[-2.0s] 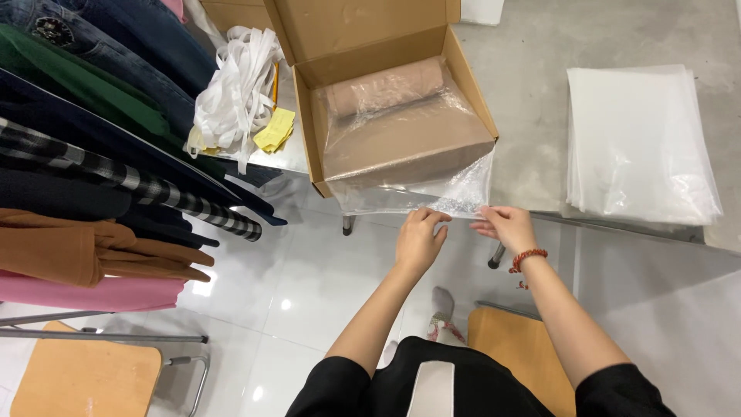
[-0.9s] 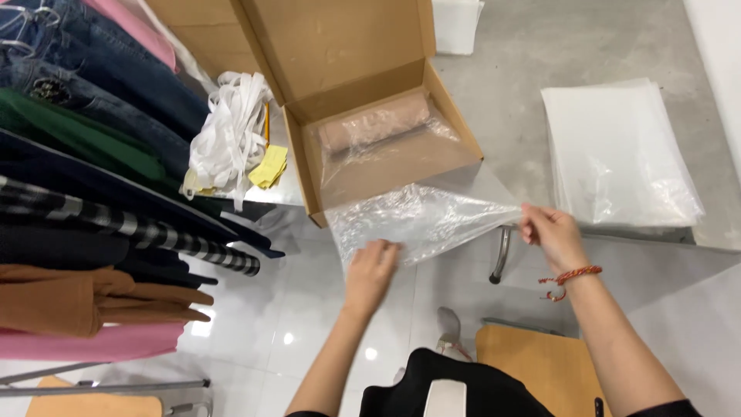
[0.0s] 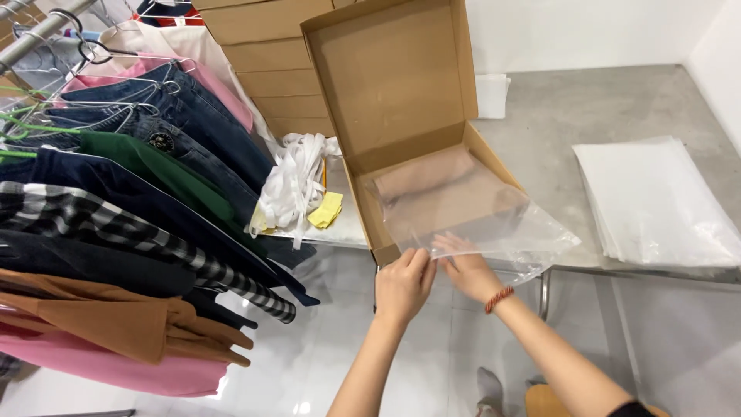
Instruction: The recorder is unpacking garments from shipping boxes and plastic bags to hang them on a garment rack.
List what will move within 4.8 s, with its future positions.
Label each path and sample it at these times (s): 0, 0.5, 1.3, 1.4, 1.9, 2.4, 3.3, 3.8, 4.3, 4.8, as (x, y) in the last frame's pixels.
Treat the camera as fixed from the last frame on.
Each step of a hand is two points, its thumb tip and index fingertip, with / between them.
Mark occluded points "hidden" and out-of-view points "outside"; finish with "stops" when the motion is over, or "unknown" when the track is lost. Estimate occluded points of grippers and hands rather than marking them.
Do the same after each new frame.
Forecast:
clear plastic bag: (463, 214) (474, 219) (477, 190) (473, 181) (469, 152) (415, 166) (420, 187) (414, 172) stops
tan shirt: (424, 174) (424, 174) (427, 156) (426, 145) (427, 118) (448, 147) (587, 200) (441, 264) (414, 338) (379, 378)
left hand: (432, 261)/(422, 270) (392, 215)/(382, 233) (385, 187)/(358, 184) (380, 170)/(361, 188) (355, 145)/(368, 153) (289, 148)/(299, 141) (315, 201)/(296, 205) (474, 272)/(418, 229) (387, 326)/(377, 299) (344, 364)/(332, 345)
right hand: (442, 260)/(433, 242) (449, 189)/(444, 192) (409, 159)/(429, 172) (417, 147)/(435, 161) (435, 106)/(429, 114) (443, 154)/(442, 144) (585, 203)/(605, 203) (448, 274)/(461, 245) (441, 311)/(443, 271) (388, 394)/(387, 334)

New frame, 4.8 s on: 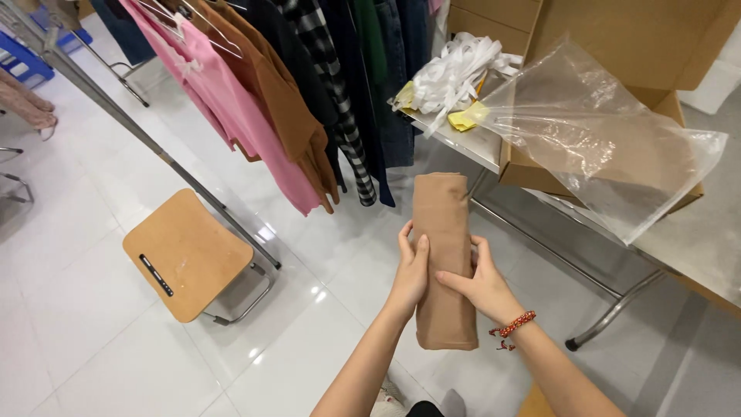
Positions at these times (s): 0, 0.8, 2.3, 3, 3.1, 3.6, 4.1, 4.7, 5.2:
tan shirt: (443, 261) (366, 233) (382, 182) (392, 210) (394, 211) (385, 163) (364, 161) (340, 200) (289, 203)
left hand: (422, 235)/(413, 222) (342, 197)/(356, 197) (343, 159)/(366, 158) (328, 160)/(332, 159) (316, 148)/(347, 155) (366, 135)/(378, 133) (338, 110)/(351, 107) (339, 130)/(342, 139) (270, 151)/(281, 147)
right hand: (441, 278)/(463, 239) (358, 211)/(369, 200) (396, 191)/(403, 175) (434, 177)/(421, 156) (430, 176)/(423, 156) (425, 159)/(423, 117) (405, 129)/(414, 116) (347, 142)/(341, 133) (289, 158)/(294, 123)

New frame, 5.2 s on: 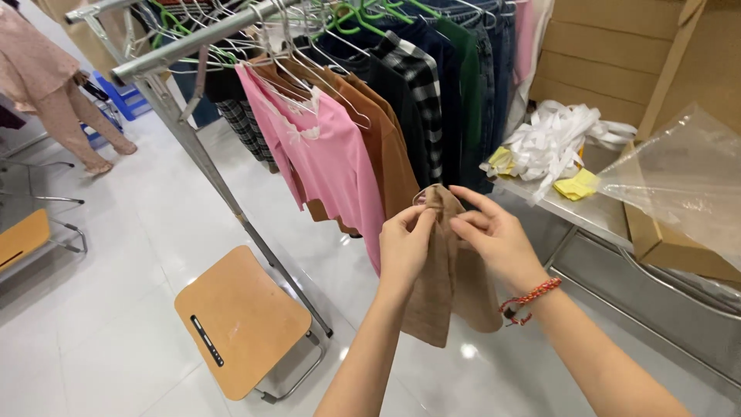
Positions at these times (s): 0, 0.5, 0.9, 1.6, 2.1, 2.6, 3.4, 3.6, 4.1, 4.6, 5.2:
tan shirt: (446, 272) (446, 238) (376, 183) (315, 144) (295, 164) (318, 168) (413, 197) (421, 192) (392, 198) (384, 182) (373, 177)
silver wire hanger: (326, 88) (326, 88) (326, 88) (309, 72) (305, 63) (362, 68) (515, 90) (478, 103) (414, 170) (433, 150) (445, 147)
left hand: (431, 215)/(437, 210) (323, 169)/(343, 168) (325, 119)/(337, 123) (295, 109)/(305, 109) (292, 114)/(300, 118) (325, 118)/(333, 121) (422, 134)/(428, 144) (422, 132)/(431, 137) (369, 129)/(379, 137) (315, 141)/(323, 141) (318, 144)/(325, 143)
right hand: (453, 224)/(455, 187) (503, 153)/(495, 139) (380, 86)/(366, 82) (293, 63)/(297, 53) (298, 41)/(287, 39) (386, 33)/(383, 47) (500, 46)/(501, 70) (480, 95)/(482, 117) (437, 137)/(431, 157) (455, 127)/(448, 145) (460, 117)/(454, 130)

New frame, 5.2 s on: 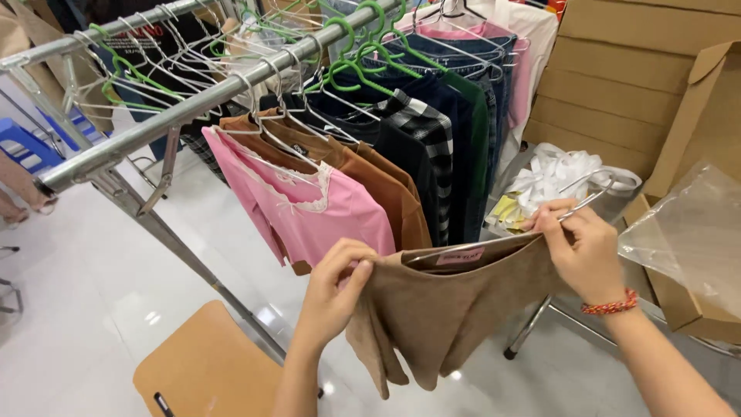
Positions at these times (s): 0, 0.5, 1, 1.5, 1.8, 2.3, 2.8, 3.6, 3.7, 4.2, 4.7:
tan shirt: (446, 303) (490, 300) (510, 316) (506, 305) (506, 299) (499, 299) (482, 302) (489, 286) (489, 288) (484, 291) (482, 307)
silver wire hanger: (509, 240) (517, 236) (505, 256) (461, 245) (461, 243) (476, 248) (492, 241) (476, 218) (468, 216) stops
left hand: (369, 267)/(378, 265) (388, 272)/(393, 261) (430, 257)/(436, 253) (394, 245)/(397, 236) (395, 239)/(397, 231) (397, 241)/(402, 229) (406, 229)/(415, 227) (388, 226)/(394, 218) (382, 225)/(387, 215) (383, 228)/(386, 219) (348, 252)/(349, 240)
right hand: (540, 217)/(531, 229) (546, 211)/(543, 214) (520, 263)/(528, 252) (624, 307)/(630, 300) (645, 306)/(657, 303) (618, 303)/(617, 283) (538, 250)/(527, 247) (594, 245)/(593, 225) (601, 266)/(609, 219) (590, 277)/(581, 249) (607, 249)/(594, 237)

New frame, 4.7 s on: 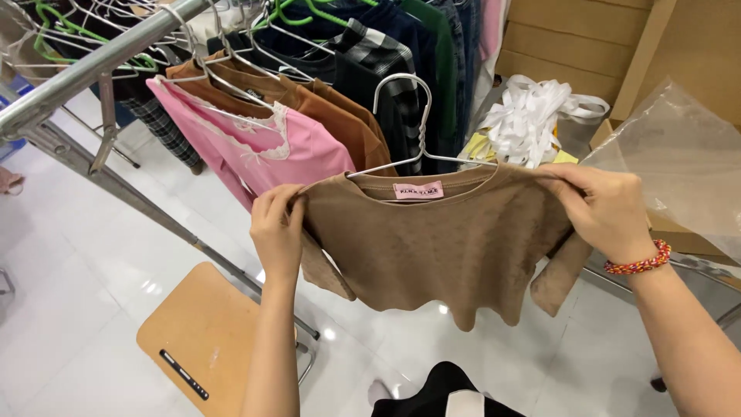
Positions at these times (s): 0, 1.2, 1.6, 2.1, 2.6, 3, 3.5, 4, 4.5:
clear plastic bag: (677, 156) (677, 156) (677, 156) (677, 156) (677, 156) (677, 156) (677, 156) outside outside
tan shirt: (434, 246) (245, 208) (245, 193) (264, 199) (376, 237) stops
silver wire hanger: (421, 160) (170, 121) (170, 121) (170, 121) (170, 121) hidden hidden hidden hidden
left hand: (302, 201)/(301, 188) (226, 178)/(206, 147) (252, 177)/(240, 150) (330, 198)/(331, 177) (469, 251)/(477, 242) (594, 291)/(602, 287) (715, 289)/(672, 281) outside (656, 259)/(647, 248)
right hand: (552, 183)/(541, 171) (261, 163)/(256, 156) (336, 192)/(345, 187) (438, 213)/(438, 207) (587, 275)/(585, 270) (737, 341)/(728, 332) outside outside outside

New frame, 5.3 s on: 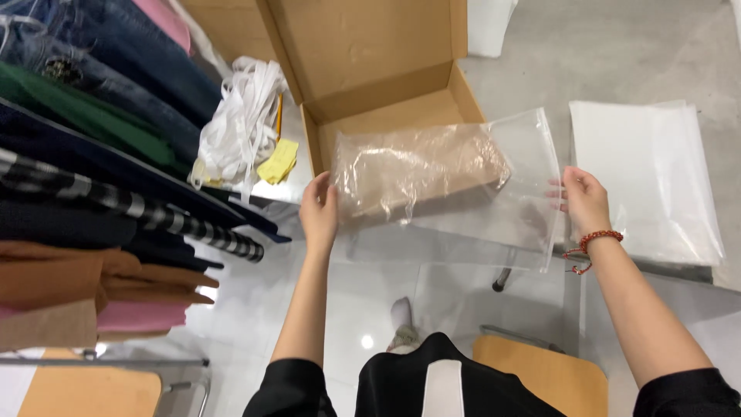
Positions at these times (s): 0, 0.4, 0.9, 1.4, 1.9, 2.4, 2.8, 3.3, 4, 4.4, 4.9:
clear plastic bag: (446, 191) (445, 197) (453, 191) (456, 230) (401, 265) (337, 351) (277, 343) (267, 311) (332, 319) (332, 321) (328, 326)
left hand: (333, 191)/(327, 176) (341, 140)/(331, 142) (335, 139)/(340, 137) (292, 224)/(305, 226) (224, 278)/(230, 279) (285, 348)/(283, 343) (125, 338)/(122, 336) (89, 290)/(107, 281) (216, 308)/(232, 308) (215, 322)/(225, 280) (195, 311)/(206, 301)
right hand: (567, 171)/(563, 170) (551, 126)/(549, 128) (591, 127)/(583, 129) (618, 162)/(605, 170) (514, 218)/(502, 225) (305, 342)/(307, 339) (353, 372)/(366, 366) (354, 330)/(349, 330) (413, 279)/(394, 275) (424, 284)/(403, 273) (435, 290)/(415, 272)

